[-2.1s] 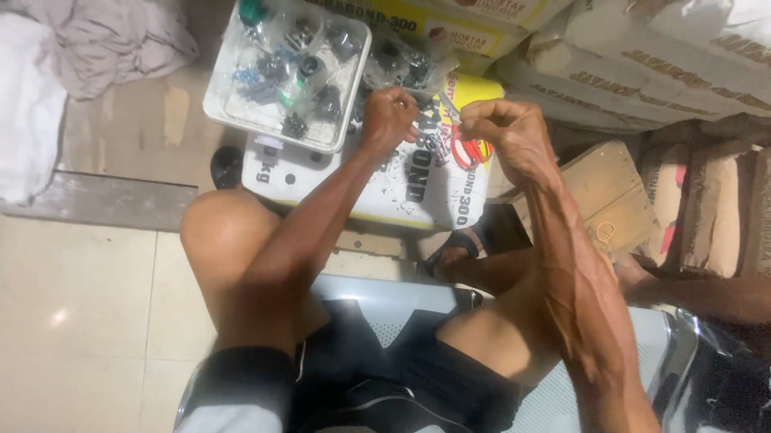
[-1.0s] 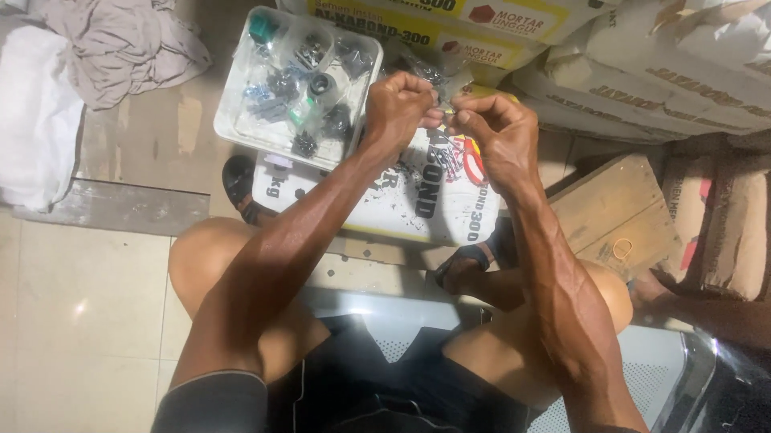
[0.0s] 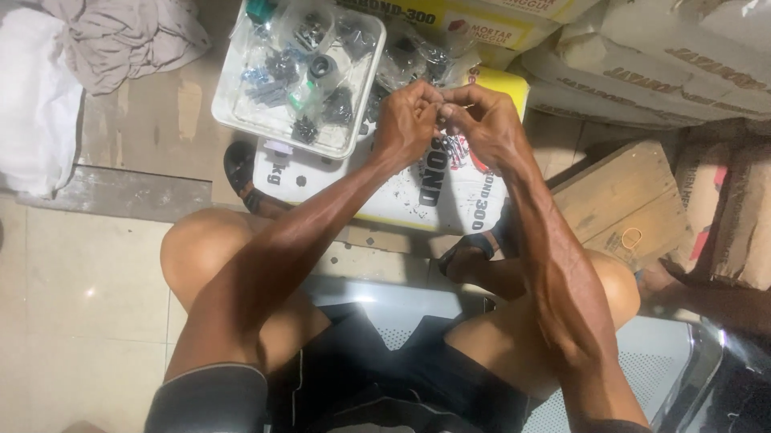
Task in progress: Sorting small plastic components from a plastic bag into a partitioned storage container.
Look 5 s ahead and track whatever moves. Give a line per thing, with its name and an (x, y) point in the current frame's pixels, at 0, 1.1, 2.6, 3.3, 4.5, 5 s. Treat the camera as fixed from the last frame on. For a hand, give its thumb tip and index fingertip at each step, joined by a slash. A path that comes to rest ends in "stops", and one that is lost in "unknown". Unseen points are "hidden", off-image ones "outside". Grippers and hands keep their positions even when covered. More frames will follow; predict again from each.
small clear plastic bag: (440, 111) hidden (442, 105) (446, 90) (446, 99) (422, 117)
left hand: (434, 101)/(439, 108) (420, 111)/(425, 110) (426, 103)/(431, 95) (440, 72)/(440, 63) (441, 88)/(446, 94) (416, 90)/(424, 95)
right hand: (442, 111)/(438, 104) (444, 155)/(440, 143) (459, 106)/(457, 96) (453, 103)/(452, 90) (454, 95)/(451, 96) (439, 127)/(425, 129)

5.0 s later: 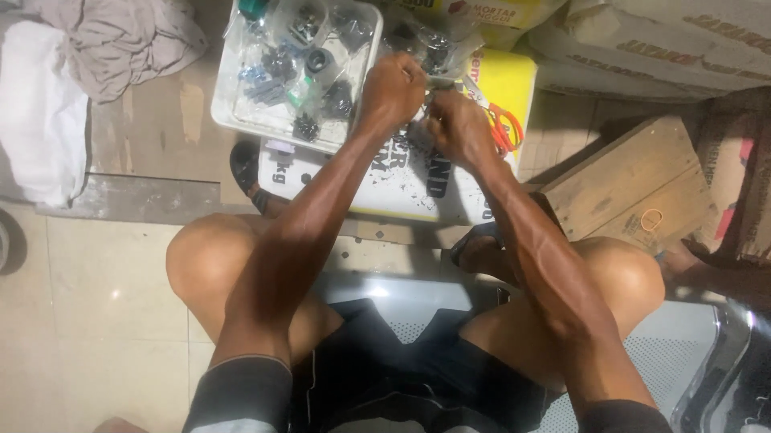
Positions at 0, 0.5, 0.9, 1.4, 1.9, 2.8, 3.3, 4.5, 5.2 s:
small clear plastic bag: (424, 106) hidden hidden hidden (452, 101) (452, 110) hidden hidden (447, 115)
left hand: (417, 77)/(425, 82) (403, 80)/(404, 105) (419, 104)/(418, 104) (419, 95)/(423, 116) (444, 88)/(438, 70) (445, 100)/(454, 100) (405, 112)/(407, 112) (422, 108)/(431, 113) (436, 119)/(442, 120)
right hand: (442, 115)/(428, 118) (475, 127)/(461, 129) (447, 163)/(440, 154) (457, 139)/(443, 140) (463, 117)/(463, 96) (451, 102)/(460, 103) (439, 169)/(433, 154) (457, 127)/(454, 131) (448, 124)/(444, 121)

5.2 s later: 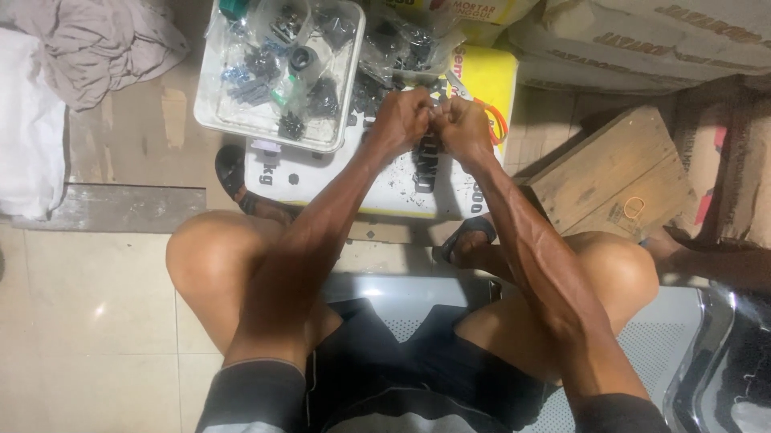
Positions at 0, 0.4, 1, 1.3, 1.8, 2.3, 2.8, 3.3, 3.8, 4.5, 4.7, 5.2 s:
small clear plastic bag: (435, 108) (421, 118) hidden hidden hidden hidden hidden (425, 92) (445, 88) (441, 87) (438, 79) (427, 106)
left hand: (425, 113)/(431, 114) (419, 102)/(423, 107) (389, 138)/(391, 140) (375, 149)/(377, 143) (373, 151)/(374, 137) (402, 117)/(402, 115) (415, 101)/(414, 104) (423, 77)/(428, 75) (433, 77)/(432, 70) (432, 88)/(438, 85) (428, 67)/(433, 68) (414, 109)/(421, 122)
right hand: (437, 117)/(432, 115) (425, 122)/(427, 110) (432, 188)/(433, 176) (428, 173)/(426, 173) (445, 125)/(444, 127) (453, 115)/(456, 111) (466, 115)/(468, 118) (479, 104)/(473, 102) (456, 101)/(448, 105) (454, 90)/(442, 97) (443, 83)/(440, 89) (427, 121)/(426, 113)

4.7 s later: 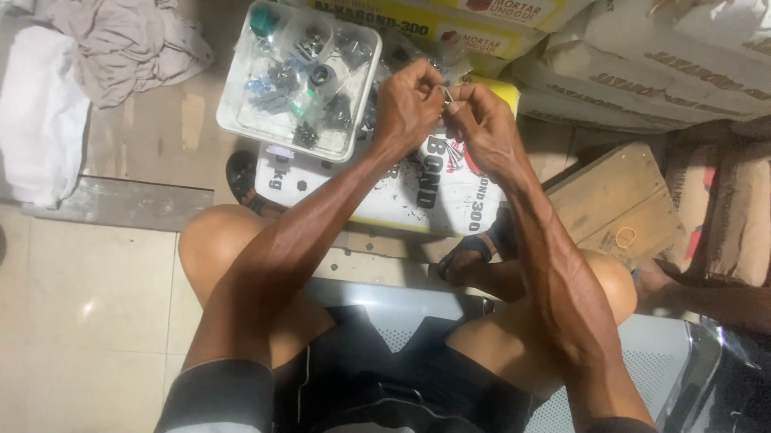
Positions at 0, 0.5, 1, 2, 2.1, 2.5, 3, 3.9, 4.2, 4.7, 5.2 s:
small clear plastic bag: (446, 99) (434, 124) (433, 118) (432, 107) (435, 104) (434, 110) (431, 117) (442, 118) (443, 111) (434, 127) hidden
left hand: (437, 87)/(442, 88) (421, 126)/(428, 138) (426, 123)/(422, 123) (423, 120)/(424, 115) (431, 110)/(433, 111) (423, 112)/(431, 114) (430, 112)/(433, 110) (434, 116)/(436, 118) (433, 115)/(437, 118) (426, 130)/(432, 130) (397, 130)/(402, 133)
right hand: (451, 102)/(447, 107) (432, 138)/(432, 130) (460, 152)/(451, 137) (440, 116)/(439, 116) (435, 102)/(438, 111) (454, 121)/(457, 124) (462, 134)/(462, 148) (448, 127)/(449, 134) (449, 110)/(451, 108) (434, 133)/(429, 121) (444, 150)/(436, 136)

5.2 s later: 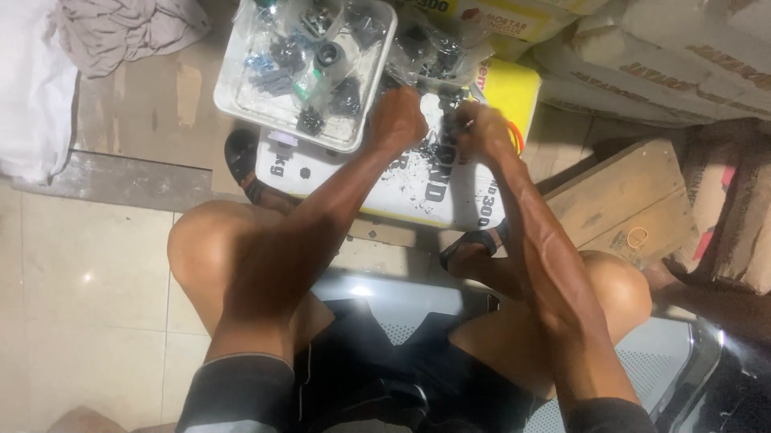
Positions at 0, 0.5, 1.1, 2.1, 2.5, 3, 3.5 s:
small clear plastic bag: hidden hidden hidden (428, 111) (461, 103) stops
left hand: (411, 117)/(415, 120) (422, 118)/(421, 113) (435, 97)/(435, 114) (422, 112)/(424, 101) (449, 98)/(452, 88) (459, 99)/(464, 101) (449, 89)/(456, 93)
right hand: (459, 139)/(451, 123) (448, 122)/(452, 122) (468, 109)/(467, 113) (482, 126)/(473, 115) (480, 105)/(472, 105) (476, 109)/(475, 108) (458, 116)/(459, 89)

